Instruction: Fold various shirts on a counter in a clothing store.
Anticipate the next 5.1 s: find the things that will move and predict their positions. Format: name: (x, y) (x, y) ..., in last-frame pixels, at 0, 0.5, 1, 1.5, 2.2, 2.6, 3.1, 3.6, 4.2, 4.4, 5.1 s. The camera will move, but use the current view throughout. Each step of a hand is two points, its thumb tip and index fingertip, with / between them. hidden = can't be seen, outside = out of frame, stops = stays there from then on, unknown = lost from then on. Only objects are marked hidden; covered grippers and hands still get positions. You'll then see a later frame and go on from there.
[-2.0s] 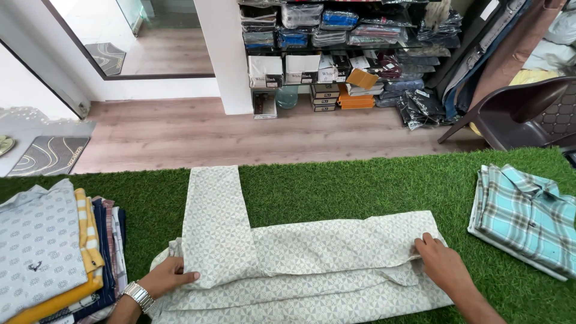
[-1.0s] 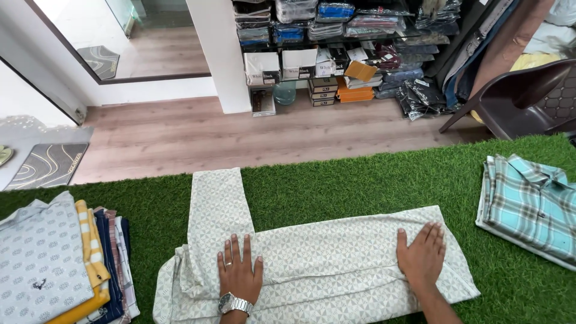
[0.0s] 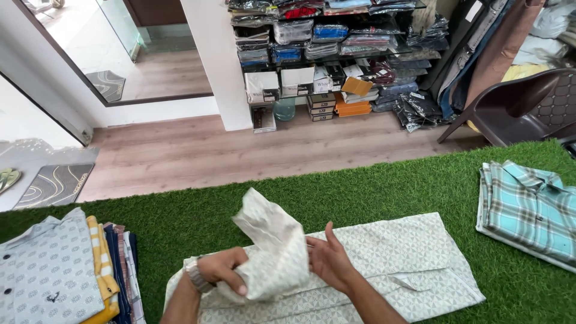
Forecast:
cream patterned shirt: (315, 268) (321, 276) (321, 276) (323, 281) (324, 285) (317, 283) (312, 283) (307, 281) (279, 293) (277, 295) (274, 292)
left hand: (242, 288)/(240, 285) (264, 288)/(253, 283) (261, 264)/(252, 250) (248, 270)/(242, 274) (246, 260)/(241, 259) (280, 277)/(270, 259) (266, 289)/(233, 272) (263, 287)/(231, 269) (302, 269)/(306, 265) (308, 278)/(307, 272) (321, 280)/(298, 250)
right hand: (331, 223)/(296, 239) (391, 233)/(386, 227) (425, 253)/(432, 250) (454, 250)/(454, 241) (445, 252)/(454, 248) (333, 261)/(337, 247) (400, 240)/(422, 226) (424, 245)/(451, 249) (320, 287)/(324, 274) (335, 262)/(343, 245) (348, 254)/(364, 236)

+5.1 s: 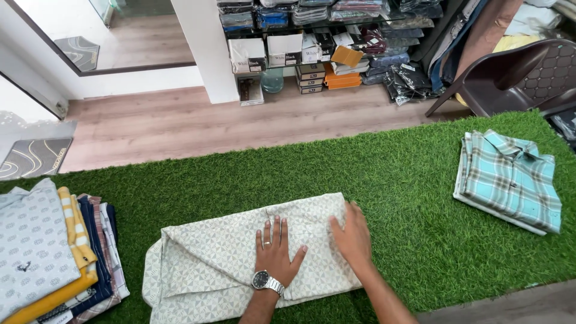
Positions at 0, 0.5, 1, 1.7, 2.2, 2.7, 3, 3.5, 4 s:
cream patterned shirt: (256, 259) (294, 254) (276, 258) (270, 253) (276, 256) (293, 209) (289, 233) (288, 232) (292, 242)
left hand: (303, 246)/(281, 219) (317, 254)/(296, 224) (250, 251)/(244, 243) (263, 248)/(234, 221) (260, 248)/(239, 232) (227, 209)/(248, 200) (250, 256)/(241, 248) (251, 264)/(249, 266) (264, 267)/(261, 261)
right hand: (329, 222)/(346, 205) (372, 235)/(375, 228) (278, 255)/(283, 244) (285, 237)/(294, 212) (292, 227)/(296, 221) (277, 295)/(268, 286) (328, 264)/(329, 245) (322, 227)/(322, 225) (325, 240)/(332, 242)

